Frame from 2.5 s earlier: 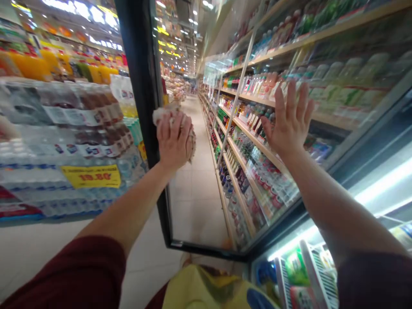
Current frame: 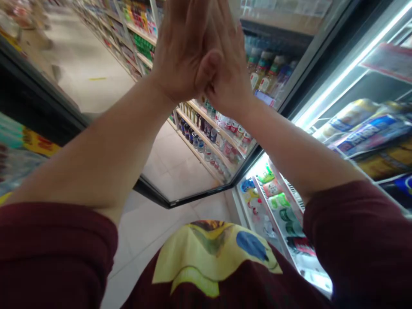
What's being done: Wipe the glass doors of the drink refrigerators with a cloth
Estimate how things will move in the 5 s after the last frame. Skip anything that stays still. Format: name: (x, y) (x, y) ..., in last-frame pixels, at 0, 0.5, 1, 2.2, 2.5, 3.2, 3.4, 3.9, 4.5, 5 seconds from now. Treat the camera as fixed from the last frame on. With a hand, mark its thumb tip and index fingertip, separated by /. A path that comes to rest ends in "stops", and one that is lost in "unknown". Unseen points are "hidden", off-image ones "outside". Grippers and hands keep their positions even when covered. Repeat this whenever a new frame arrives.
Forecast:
crumpled beige patterned cloth: (207, 21) (252, 65) (273, 10) outside outside outside outside outside outside outside
left hand: (218, 45)/outside (195, 54)/outside (209, 70)/outside (187, 62)/(166, 14) (186, 60)/(162, 13) (135, 67)/(101, 16) (133, 70)/(98, 17) (128, 70)/(95, 16) (130, 70)/(96, 17) (133, 71)/(112, 24)
right hand: (199, 57)/(187, 9) (244, 76)/(242, 64) (265, 26)/outside outside (195, 33)/outside outside (180, 35)/outside (186, 14)/outside unknown

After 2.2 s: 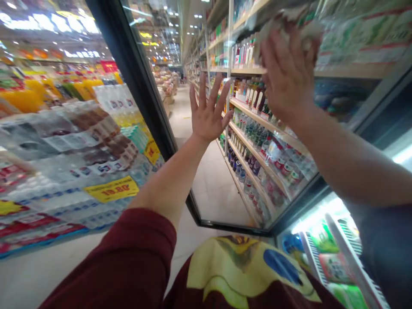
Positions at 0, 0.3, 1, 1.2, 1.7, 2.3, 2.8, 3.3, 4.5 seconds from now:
crumpled beige patterned cloth: (288, 43) (254, 76) outside (245, 75) (252, 54) outside outside (344, 4) outside
left hand: (236, 111)/(229, 87) (235, 110)/(227, 87) (204, 117)/(197, 95) (203, 119)/(195, 95) (200, 118)/(194, 96) (201, 118)/(194, 96) (202, 119)/(200, 98) (202, 89)/(202, 63) (209, 50)/(205, 4)
right hand: (262, 77)/(257, 46) (243, 96)/(230, 75) (268, 46)/(264, 2) (233, 99)/(217, 76) (238, 88)/(225, 62) (266, 27)/outside (260, 20)/outside (297, 43)/outside (284, 46)/(280, 5)

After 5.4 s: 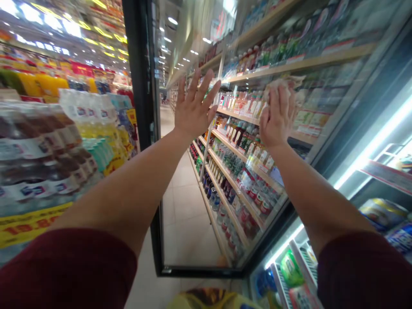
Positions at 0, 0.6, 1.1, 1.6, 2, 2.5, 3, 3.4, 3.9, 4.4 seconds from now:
crumpled beige patterned cloth: (281, 97) (243, 123) (246, 103) (265, 99) (285, 112) (313, 153) (293, 141) (238, 105) (234, 115) (205, 90)
left hand: (220, 108)/(219, 84) (218, 108)/(221, 85) (218, 107)/(222, 83) (219, 108)/(223, 83) (220, 108)/(222, 84) (219, 107)/(222, 83) (217, 107)/(222, 83) (214, 101)/(220, 81) (239, 132)/(243, 113) (217, 107)/(217, 81)
right hand: (266, 110)/(269, 90) (238, 137)/(228, 124) (230, 123)/(225, 104) (246, 116)/(246, 95) (260, 129)/(268, 108) (298, 150)/(316, 137) (272, 142)/(291, 127) (225, 119)/(225, 96) (271, 106)/(277, 83) (266, 111)/(275, 86)

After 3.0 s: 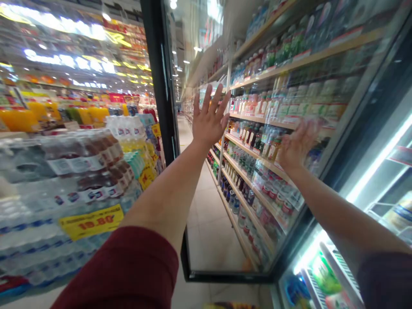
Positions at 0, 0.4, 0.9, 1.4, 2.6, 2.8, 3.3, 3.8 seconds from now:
crumpled beige patterned cloth: (305, 136) (246, 109) (243, 118) (216, 102) (242, 108) (245, 108) (226, 105) (204, 109)
left hand: (227, 114)/(230, 93) (224, 110)/(228, 92) (249, 133)/(251, 116) (228, 113)/(226, 92) unknown
right hand: (284, 138)/(301, 122) (235, 123)/(233, 104) (276, 105)/(280, 84) (272, 111)/(279, 87) (263, 109)/(270, 89) (264, 108)/(270, 91) (265, 105)/(266, 95) (267, 106)/(270, 95)

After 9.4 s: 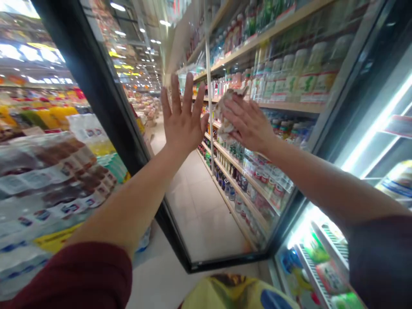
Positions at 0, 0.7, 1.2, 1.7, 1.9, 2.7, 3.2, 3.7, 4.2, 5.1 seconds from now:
crumpled beige patterned cloth: (232, 112) (251, 88) (234, 95) (225, 109) (225, 103) (217, 80) (197, 101) (212, 121) (256, 92) (329, 106)
left hand: (211, 117)/(204, 86) (208, 114)/(206, 87) (208, 119)/(209, 88) (208, 114)/(210, 89) (205, 114)/(208, 90) (179, 117)/(175, 89) (178, 114)/(169, 88) (176, 113)/(163, 87) stops
right hand: (230, 127)/(222, 106) (238, 112)/(238, 81) (227, 115)/(227, 88) (217, 122)/(215, 100) (213, 128)/(212, 104) (208, 110)/(201, 82) (194, 124)/(182, 105) (216, 132)/(198, 122) (249, 118)/(240, 101) (307, 116)/(320, 96)

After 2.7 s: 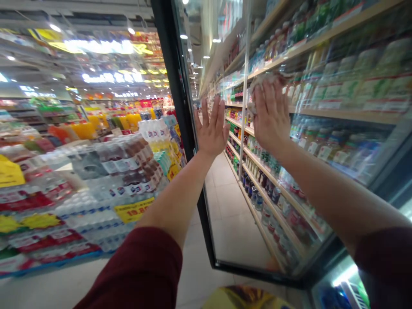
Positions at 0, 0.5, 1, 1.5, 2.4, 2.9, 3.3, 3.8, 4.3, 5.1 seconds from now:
crumpled beige patterned cloth: (267, 93) (244, 112) (255, 129) (307, 102) outside (302, 117) (293, 114) (259, 109) (278, 92) (280, 103)
left hand: (226, 125)/(226, 102) (226, 123)/(221, 101) (226, 122)/(216, 101) (226, 121)/(213, 99) (226, 121)/(216, 99) stops
right hand: (254, 119)/(251, 95) (239, 132)/(230, 115) (258, 139)/(243, 130) (295, 127)/(287, 110) (375, 127)/(397, 103) (293, 131)/(289, 113) (282, 134)/(272, 119) (257, 128)/(246, 114) (267, 113)/(262, 95) (265, 122)/(261, 104)

